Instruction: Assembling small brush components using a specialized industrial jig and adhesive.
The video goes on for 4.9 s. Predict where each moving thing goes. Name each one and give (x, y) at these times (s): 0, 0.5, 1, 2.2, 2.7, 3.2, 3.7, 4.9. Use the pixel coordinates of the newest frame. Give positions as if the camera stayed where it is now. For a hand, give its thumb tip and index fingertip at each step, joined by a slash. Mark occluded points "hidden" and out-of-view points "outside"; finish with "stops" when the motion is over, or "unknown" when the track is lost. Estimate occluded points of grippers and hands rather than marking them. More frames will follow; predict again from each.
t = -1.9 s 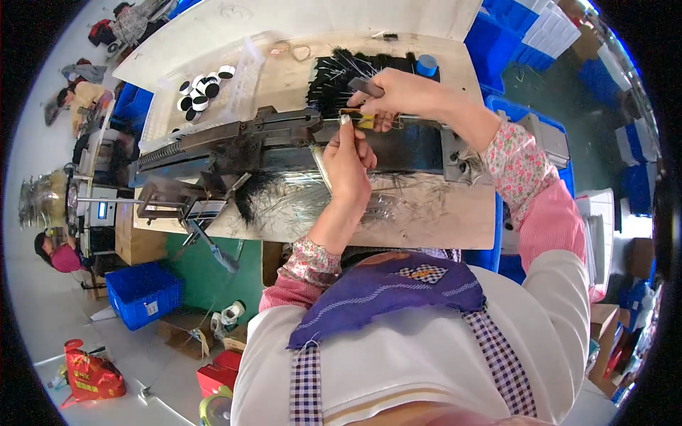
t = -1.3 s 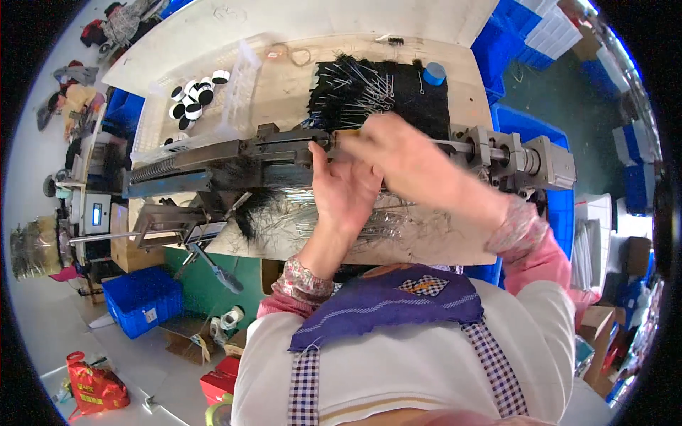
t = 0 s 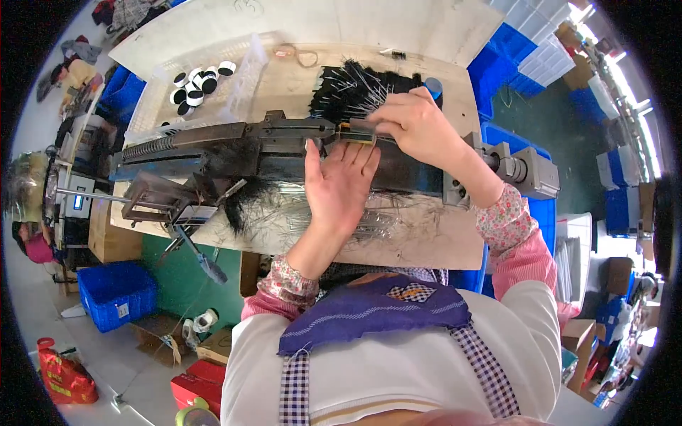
flat metal scraper plate: (362, 125) (363, 126) hidden (438, 218) (433, 230) (384, 144) (357, 104) (344, 132)
yellow channel holder: (357, 135) (359, 134) (351, 130) (394, 178) stops
silver clamp lever: (331, 183) (331, 183) (331, 183) (331, 183) (331, 183) (343, 166) (277, 171) (285, 166)
blue-handled lever: (212, 268) (212, 268) (212, 268) (161, 285) (205, 277) stops
wire brush stem: (387, 140) (387, 140) (387, 140) (387, 140) (387, 140) (376, 126) (366, 115) hidden
hairpin-shaped wire: hidden hidden hidden hidden (400, 224) (363, 162) (358, 198) hidden
left hand: (306, 141)/(360, 130) (311, 138)/(361, 132) (300, 140)/(349, 140) (172, 286)/(143, 287) (401, 247)/(395, 220) (367, 182)/(382, 195) (352, 214)/(348, 222) (273, 145)/(303, 161)
right hand: (383, 128)/(376, 124) (390, 125)/(380, 123) (375, 148)/(378, 136) (433, 225)/(433, 205) (431, 222)/(430, 195) (400, 141)/(388, 129) (376, 107)/(376, 101) (351, 137)/(349, 127)

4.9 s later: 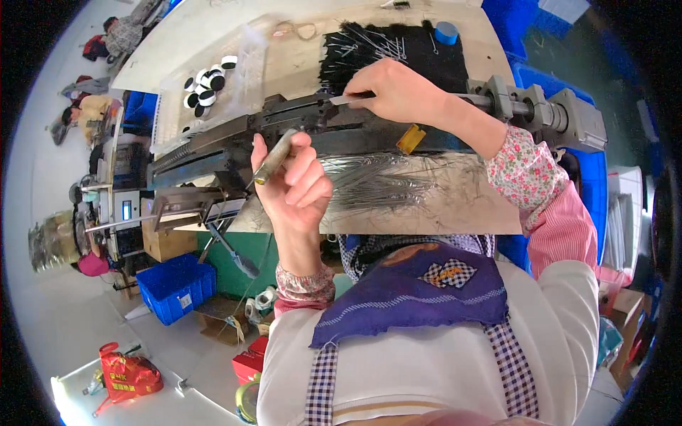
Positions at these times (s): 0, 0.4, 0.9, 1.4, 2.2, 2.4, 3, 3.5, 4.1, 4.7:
flat metal scraper plate: (346, 100) (374, 153) (429, 137) (524, 129) (377, 60) (371, 88) (357, 95) (363, 88) (357, 88) hidden
yellow channel holder: (410, 138) (420, 145) (430, 151) (506, 148) (382, 94) (379, 96) (356, 104) (359, 99) (357, 103) (342, 100)
silver clamp lever: (274, 158) (336, 163) stops
left hand: (266, 136)/(294, 147) (314, 175)/(322, 179) (250, 191)/(264, 192) (389, 96)/(401, 113) (356, 96)/(386, 97) (346, 96)/(393, 84) (319, 118)/(366, 93) (317, 107)/(369, 89) (311, 109)/(364, 93) (298, 110)/(343, 114)
right hand: (354, 104)/(351, 94) (386, 139)/(360, 128) (435, 143)/(435, 129) (498, 124)/(497, 121) (378, 84)/(369, 85) (380, 86)/(366, 75) (377, 94)/(369, 89) (382, 87)/(373, 81) (375, 92)/(367, 85) (372, 112)/(373, 100)

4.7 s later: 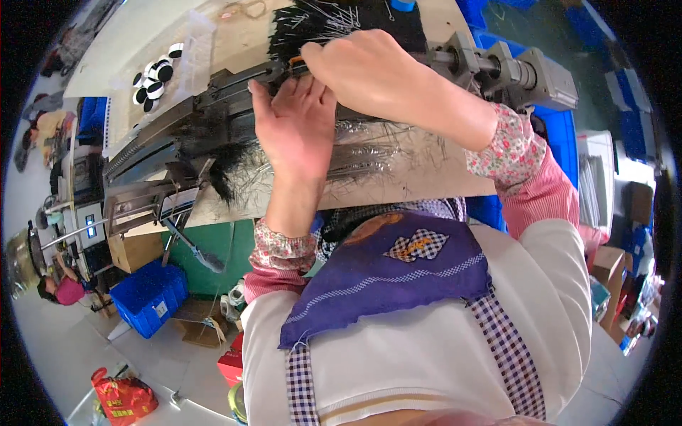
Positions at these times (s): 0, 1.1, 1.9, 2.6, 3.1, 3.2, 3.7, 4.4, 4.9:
flat metal scraper plate: hidden (460, 122) (368, 46) (317, 32) (344, 60) (340, 57) (305, 61) (347, 107) (402, 119)
yellow channel holder: (298, 65) (382, 81) (382, 81) (382, 81) (382, 81) (382, 81) hidden hidden (385, 103)
silver clamp lever: (293, 129) (293, 129) (314, 117) (214, 150) (214, 150) (214, 150) (227, 128) (297, 126) (297, 126)
blue-handled lever: (211, 261) (184, 273) (208, 258) stops
hairpin-shaped wire: hidden hidden hidden (361, 125) (322, 61) (314, 62) hidden hidden (339, 62)
left hand: (252, 81)/(300, 80) (188, 262)/(162, 269) (329, 133)/(340, 139) (349, 143)/(357, 144) (305, 82)/(308, 73) (293, 83)/(298, 72) (207, 110)/(250, 98) (272, 151)/(284, 161) (203, 177)/(215, 173)
right hand: (331, 76)/(332, 65) (439, 124)/(443, 109) (380, 45)/(370, 36) (338, 34)/(333, 27) (345, 67)/(336, 58) (334, 64)/(325, 53) (304, 70)/(304, 60) (354, 93)/(332, 83) (393, 91)/(395, 88)

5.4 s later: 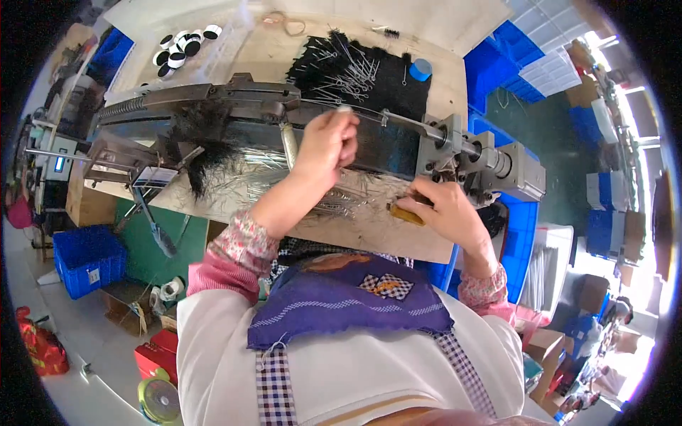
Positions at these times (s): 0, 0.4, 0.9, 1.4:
flat metal scraper plate: (421, 198) (392, 141) (352, 78) (347, 87)
yellow channel holder: (406, 214) (328, 108) (342, 101) (328, 101)
left hand: (349, 108)/(355, 123) (337, 110)/(347, 122) (327, 97)/(362, 98) (283, 107)/(339, 100)
right hand: (404, 199)/(416, 192) (349, 105)/(332, 95) (345, 95)/(337, 93) (363, 91)/(356, 82)

